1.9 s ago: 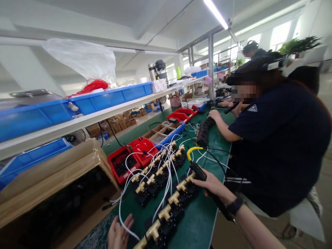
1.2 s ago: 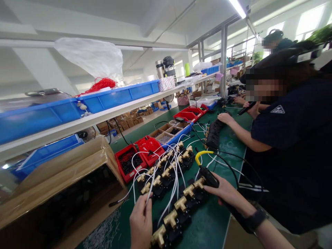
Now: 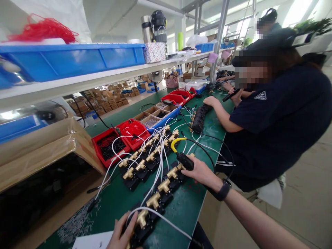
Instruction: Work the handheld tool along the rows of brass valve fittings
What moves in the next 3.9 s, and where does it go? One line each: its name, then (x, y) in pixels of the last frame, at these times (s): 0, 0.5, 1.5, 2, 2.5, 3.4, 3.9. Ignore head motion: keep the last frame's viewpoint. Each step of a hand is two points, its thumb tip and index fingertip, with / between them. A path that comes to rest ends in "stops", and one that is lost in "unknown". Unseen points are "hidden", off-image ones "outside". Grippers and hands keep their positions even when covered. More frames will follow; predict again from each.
black electric screwdriver with yellow cable guard: (198, 173) (200, 175) hidden hidden (214, 185) (195, 180) (200, 156)
row of black valves with brass fittings: (160, 197) (159, 199) (170, 184) (170, 184) (170, 184) (160, 199) (170, 182)

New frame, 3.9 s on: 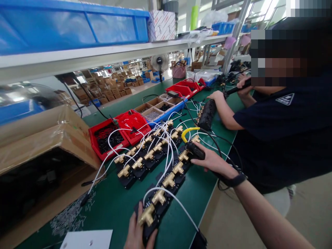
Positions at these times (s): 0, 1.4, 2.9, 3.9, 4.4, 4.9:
black electric screwdriver with yellow cable guard: (206, 160) (204, 141) (215, 148) (222, 198) (214, 191) (206, 185)
row of black valves with brass fittings: (169, 183) (183, 160) (188, 157) (192, 153) stops
left hand: (146, 226)/(141, 205) (173, 208)/(165, 178) (183, 200)/(179, 175) (191, 193)/(191, 175) (181, 168)/(181, 165) (183, 120)/(182, 122)
right hand: (191, 160)/(193, 142) (190, 135)/(194, 135) (199, 138)/(201, 139) (206, 197)/(205, 193) unknown

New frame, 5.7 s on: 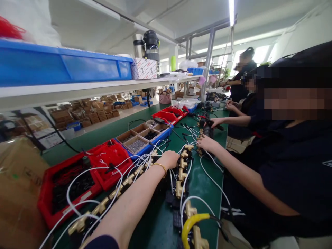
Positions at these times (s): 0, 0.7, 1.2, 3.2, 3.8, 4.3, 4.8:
black electric screwdriver with yellow cable guard: (188, 239) (187, 240) (186, 236) (176, 148) (176, 144) (174, 154) (172, 155)
double row of black valves with brass fittings: (122, 194) (133, 198) (129, 193) (145, 178) (143, 186) (131, 197) (128, 197)
left hand: (178, 164)/(176, 159) (175, 161)/(175, 157) (171, 165)/(169, 161) (169, 162)/(167, 158) (169, 162)/(167, 156) (169, 165)/(167, 161) (170, 164)/(169, 160)
right hand: (200, 148)/(204, 143) (206, 136)/(203, 134) (200, 150)/(204, 147) (173, 136)/(172, 139) (168, 131)/(167, 135) (162, 142)/(163, 147) (160, 139)/(161, 141)

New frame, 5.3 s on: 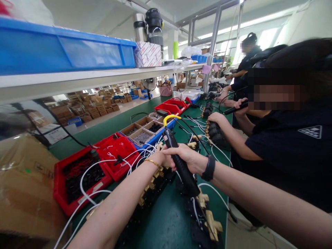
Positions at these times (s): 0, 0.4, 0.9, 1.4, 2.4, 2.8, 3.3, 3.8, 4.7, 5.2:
black electric screwdriver with yellow cable guard: (181, 165) (188, 177) (239, 193) (233, 189) (227, 184) (230, 174) (229, 169) (211, 175) (188, 166) (191, 167)
row of black valves with brass fittings: (197, 197) (197, 197) (197, 197) (207, 195) (194, 148) (194, 145) (196, 145) (191, 142) stops
double row of black valves with brass fittings: (135, 187) (134, 186) (131, 186) (137, 194) (137, 194) (135, 192) (135, 191) (134, 189) (135, 190) (148, 184)
right hand: (164, 152)/(164, 151) (169, 160)/(170, 156) (219, 175)/(210, 166) unknown

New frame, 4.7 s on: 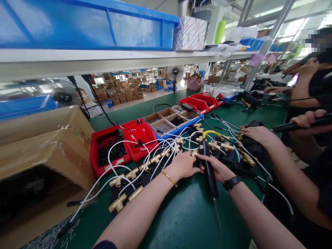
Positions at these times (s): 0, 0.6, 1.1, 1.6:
black electric screwdriver with yellow cable guard: (209, 169) (213, 172) (214, 161) (200, 148)
double row of black valves with brass fittings: (149, 174) (162, 173) (158, 173) (156, 180)
left hand: (201, 171)/(196, 165) (86, 218)/(96, 220) (107, 187)/(116, 178) (112, 184)/(118, 178)
right hand: (197, 156)/(198, 156) (202, 160)/(203, 162) (206, 148)/(199, 148) (190, 142)/(187, 140)

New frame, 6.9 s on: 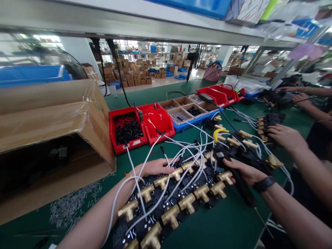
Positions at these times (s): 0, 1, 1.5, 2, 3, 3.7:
black electric screwdriver with yellow cable guard: hidden (254, 194) (245, 177) (265, 187) outside (277, 240)
double row of black valves with brass fittings: (174, 201) (178, 220) (179, 211) stops
left hand: (175, 171)/(179, 160) (164, 174)/(164, 181) (138, 194)/(138, 192) unknown

